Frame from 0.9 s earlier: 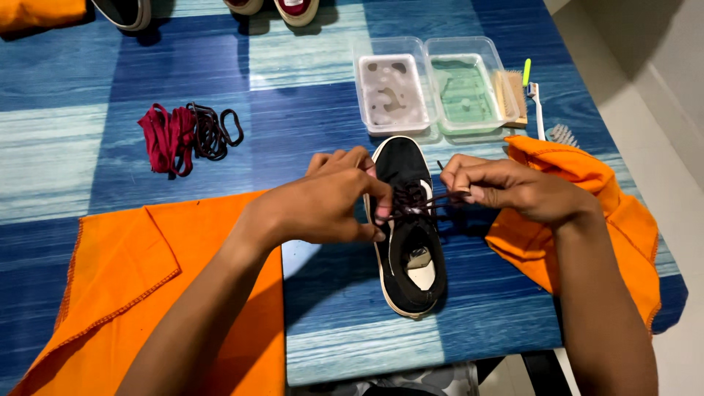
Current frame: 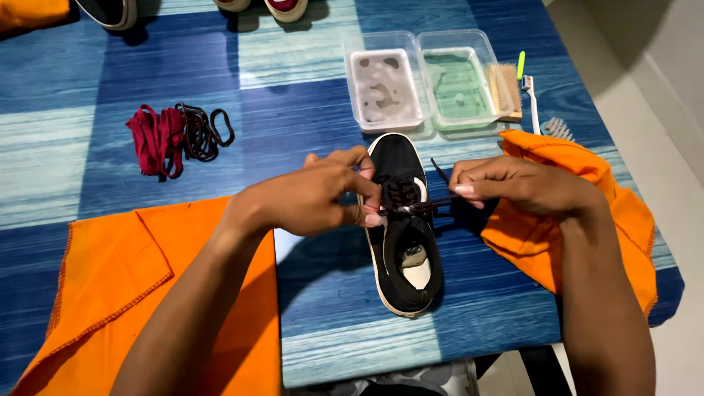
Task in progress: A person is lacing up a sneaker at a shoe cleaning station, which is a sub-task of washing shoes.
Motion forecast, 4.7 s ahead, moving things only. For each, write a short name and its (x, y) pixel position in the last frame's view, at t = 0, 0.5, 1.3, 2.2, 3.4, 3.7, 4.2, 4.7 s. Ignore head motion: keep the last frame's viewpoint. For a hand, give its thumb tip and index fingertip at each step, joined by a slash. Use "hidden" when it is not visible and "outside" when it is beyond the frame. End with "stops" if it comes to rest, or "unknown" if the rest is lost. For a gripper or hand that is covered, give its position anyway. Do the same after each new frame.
dark shoelace: (409, 204) (411, 204) (405, 203) (410, 200) (386, 201) stops
crumpled orange cloth: (577, 220) (577, 220) (577, 220) (577, 220) (546, 238) (568, 221) stops
left hand: (377, 221)/(368, 228) (379, 220)/(333, 213) (367, 202)/(351, 217) (362, 192)/(344, 199) (403, 240)/(419, 191) (396, 247)/(403, 194) (395, 246)/(404, 195) (390, 243)/(402, 197)
right hand: (458, 189)/(490, 207) (469, 187)/(487, 215) (457, 186)/(495, 201) (455, 168)/(493, 208) (473, 187)/(470, 174) (427, 215)/(404, 209) (426, 214)/(405, 214) (421, 223)/(400, 227)

